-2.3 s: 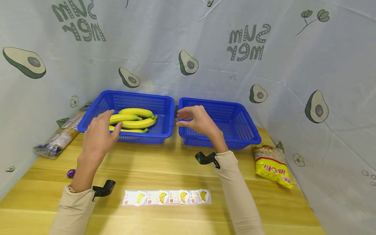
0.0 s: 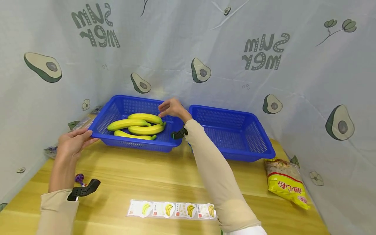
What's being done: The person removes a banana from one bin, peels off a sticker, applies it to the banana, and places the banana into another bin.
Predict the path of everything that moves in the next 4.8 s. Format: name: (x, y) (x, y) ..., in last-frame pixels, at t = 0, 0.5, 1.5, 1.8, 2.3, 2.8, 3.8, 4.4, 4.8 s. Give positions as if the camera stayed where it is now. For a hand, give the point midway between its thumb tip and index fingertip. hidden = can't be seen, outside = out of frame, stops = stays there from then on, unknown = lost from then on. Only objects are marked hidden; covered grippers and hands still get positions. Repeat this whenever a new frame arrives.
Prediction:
yellow banana: (146, 117) (146, 117) (149, 115) (151, 111) (157, 106) (166, 107) (179, 125) (182, 136) (186, 146)
left hand: (97, 131) (97, 130) (99, 130) (98, 131) (99, 130) (100, 129) (134, 118) (161, 136) (167, 151)
right hand: (164, 112) (161, 116) (166, 114) (169, 110) (176, 106) (186, 107) (200, 125) (204, 136) (209, 148)

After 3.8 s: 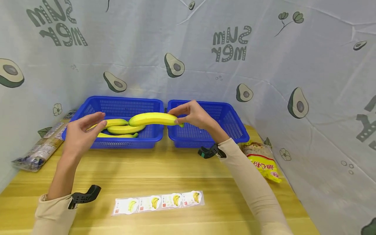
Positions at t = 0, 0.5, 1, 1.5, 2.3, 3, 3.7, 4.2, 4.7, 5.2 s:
yellow banana: (155, 118) (158, 128) (163, 137) (166, 148) (169, 161) (171, 163) stops
left hand: (109, 117) (139, 131) (146, 145) (149, 158) (155, 171) (155, 173) (157, 173) (157, 174) (161, 169) (185, 193)
right hand: (177, 118) (182, 128) (187, 138) (189, 151) (190, 164) (190, 167) (192, 167) (192, 167) (192, 165) (190, 162)

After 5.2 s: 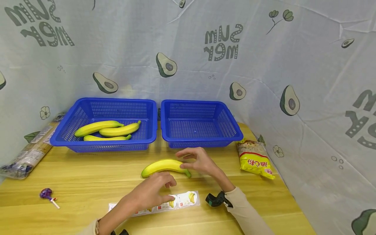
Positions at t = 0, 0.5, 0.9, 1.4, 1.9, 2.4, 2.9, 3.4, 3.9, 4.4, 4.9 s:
sticker backing strip: (156, 208) (155, 205) (154, 207) (153, 210) (153, 209) (149, 199) (153, 191) (154, 191) (152, 190) stops
white banana sticker: (188, 199) (188, 199) (187, 200) (187, 202) (187, 200) (181, 182) (182, 178) stops
left hand: (180, 194) (178, 202) (175, 205) (176, 206) (177, 203) (174, 189) (176, 179) (177, 180) (176, 180) (175, 178) (173, 179)
right hand: (185, 162) (185, 163) (186, 162) (186, 161) (184, 165) (182, 177) (179, 179) (180, 181) (184, 178) (187, 175) (188, 174)

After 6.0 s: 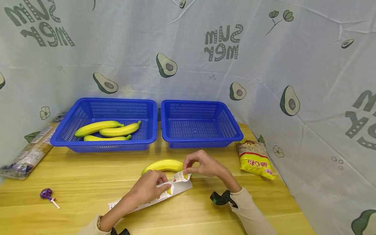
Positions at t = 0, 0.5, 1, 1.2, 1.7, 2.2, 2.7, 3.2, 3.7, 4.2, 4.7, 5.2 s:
white banana sticker: (182, 176) (181, 177) (180, 177) (179, 176) (174, 174) (169, 167) (169, 165) stops
left hand: (175, 190) (179, 200) (178, 201) (178, 200) (174, 175) (168, 165) (167, 163) (166, 164) (165, 164) (164, 164) (168, 163) (168, 165)
right hand: (190, 174) (190, 173) (188, 173) (187, 172) (183, 169) (181, 163) (178, 160) (178, 160) (177, 160) (176, 160) (174, 163) (175, 164)

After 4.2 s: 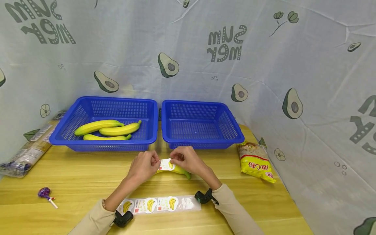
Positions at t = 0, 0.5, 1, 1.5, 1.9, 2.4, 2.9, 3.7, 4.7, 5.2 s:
yellow banana: (166, 166) (166, 166) (166, 166) (166, 166) (166, 166) (167, 168) (171, 168) (182, 170) (193, 146) (189, 128)
white banana sticker: (167, 165) (166, 165) (166, 165) (167, 165) (167, 165) (168, 167) (172, 168) (183, 170) (194, 147) (189, 128)
left hand: (164, 165) (168, 164) (168, 166) (165, 167) (162, 169) (163, 170) (168, 168) (171, 154) (174, 141) (176, 141)
right hand: (177, 161) (174, 164) (176, 165) (178, 165) (179, 166) (178, 163) (177, 163) (187, 166) (199, 142) (196, 124)

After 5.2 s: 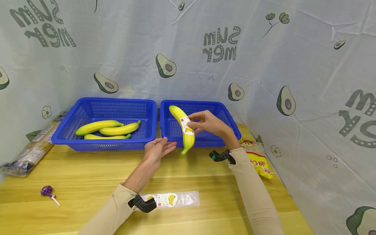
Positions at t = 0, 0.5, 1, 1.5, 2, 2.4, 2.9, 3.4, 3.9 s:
yellow banana: (186, 125) (184, 114) (180, 119) (178, 123) (177, 127) stops
white banana sticker: (187, 126) (184, 113) (180, 118) (179, 122) (177, 126) stops
right hand: (193, 122) (190, 109) (187, 115) (185, 120) (184, 124) (183, 125) (183, 125) (182, 125) (183, 121)

